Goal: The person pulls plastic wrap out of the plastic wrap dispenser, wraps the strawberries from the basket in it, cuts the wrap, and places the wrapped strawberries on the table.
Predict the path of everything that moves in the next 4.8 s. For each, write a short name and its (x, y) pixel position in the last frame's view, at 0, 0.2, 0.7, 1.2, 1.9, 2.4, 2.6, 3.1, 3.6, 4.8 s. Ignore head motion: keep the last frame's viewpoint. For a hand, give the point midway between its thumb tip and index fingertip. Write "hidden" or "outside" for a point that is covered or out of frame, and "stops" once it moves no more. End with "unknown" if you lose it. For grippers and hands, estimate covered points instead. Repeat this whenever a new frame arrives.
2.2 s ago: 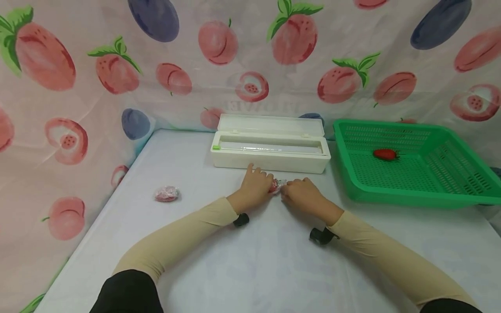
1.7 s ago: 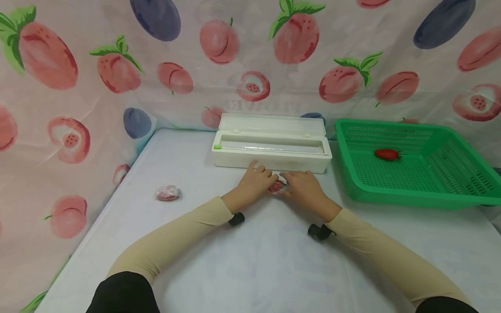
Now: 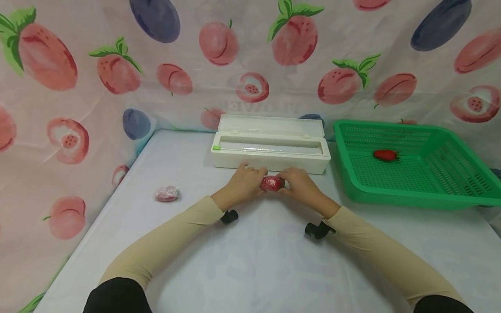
red strawberry in plastic wrap: (272, 183) (270, 178) (270, 178) (261, 175) (208, 166) (177, 170) (172, 171) (168, 173) stops
left hand: (265, 183) (263, 182) (266, 178) (254, 177) (199, 172) (168, 175) (164, 175) stops
right hand: (278, 185) (278, 182) (280, 179) (270, 178) (221, 171) (191, 173) (186, 174) (182, 174) stops

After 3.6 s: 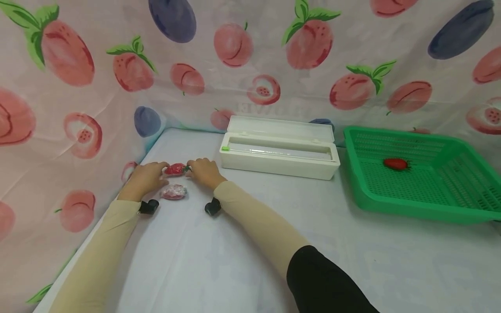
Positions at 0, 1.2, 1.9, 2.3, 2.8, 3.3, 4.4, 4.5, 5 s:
left hand: (170, 173) (173, 172) (181, 159) (210, 154) (250, 151) (260, 151) (259, 157) (260, 156) (263, 149)
right hand: (189, 171) (191, 170) (198, 161) (227, 155) (275, 149) (301, 155) (306, 160) (306, 159) (314, 152)

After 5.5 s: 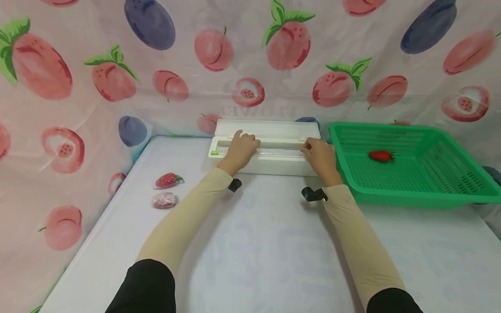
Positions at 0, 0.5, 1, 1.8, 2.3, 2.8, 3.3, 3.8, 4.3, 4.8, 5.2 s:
clear plastic wrap sheet: (278, 153) (271, 152) (268, 151) (269, 148) (268, 146) (269, 144) (270, 141) (271, 138) stops
left hand: (258, 150) (238, 150) (229, 150) (224, 142) (223, 136) (220, 131) (218, 125) (220, 119) (219, 115) (216, 117) (214, 117)
right hand: (304, 150) (307, 150) (309, 151) (314, 144) (317, 137) (321, 131) (324, 125) (331, 117) (335, 114) (339, 112) (343, 111)

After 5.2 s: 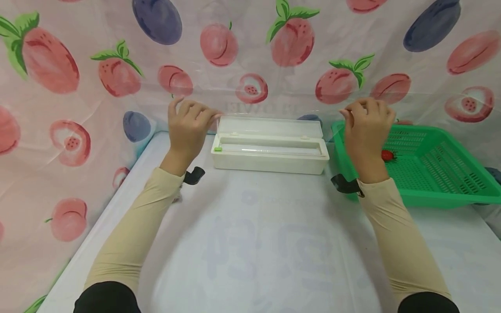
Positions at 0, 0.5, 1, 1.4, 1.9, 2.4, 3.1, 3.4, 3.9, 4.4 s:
clear plastic wrap sheet: (277, 132) (278, 138) (276, 173) (271, 188) (269, 190) stops
left hand: (218, 112) (218, 126) (225, 191) (223, 212) (223, 214) (231, 205) (220, 154) stops
right hand: (346, 108) (349, 123) (340, 186) (325, 215) (317, 221) (311, 212) (322, 179) (340, 149) (362, 131) (374, 131)

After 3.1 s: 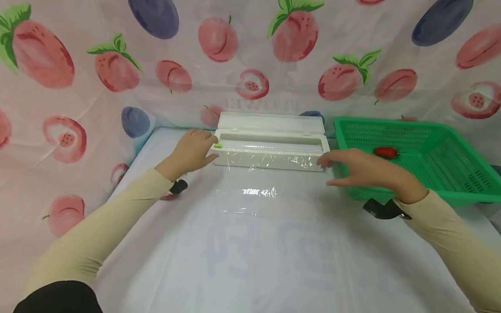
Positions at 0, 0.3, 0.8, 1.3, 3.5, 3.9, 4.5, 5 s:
red strawberry with green leaves: (386, 152) (386, 152) (386, 152) (386, 152) (377, 147) (378, 146) (379, 143) (383, 141)
right hand: (324, 178) (343, 148) (366, 128) (378, 129) (383, 144) (384, 144) (386, 139) (389, 136)

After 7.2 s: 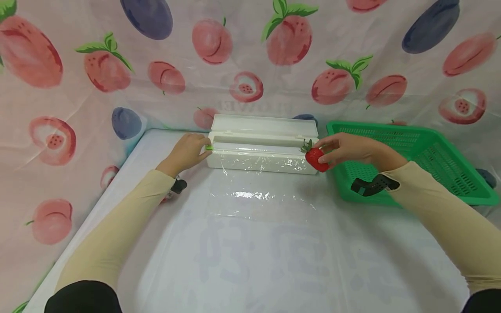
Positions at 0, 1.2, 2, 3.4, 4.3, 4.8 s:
red strawberry with green leaves: (316, 158) (265, 201) stops
left hand: (212, 151) (212, 151) (212, 151) (221, 158) (244, 214) (243, 212)
right hand: (316, 156) (268, 199) (265, 202) (279, 195) (291, 219) (293, 220)

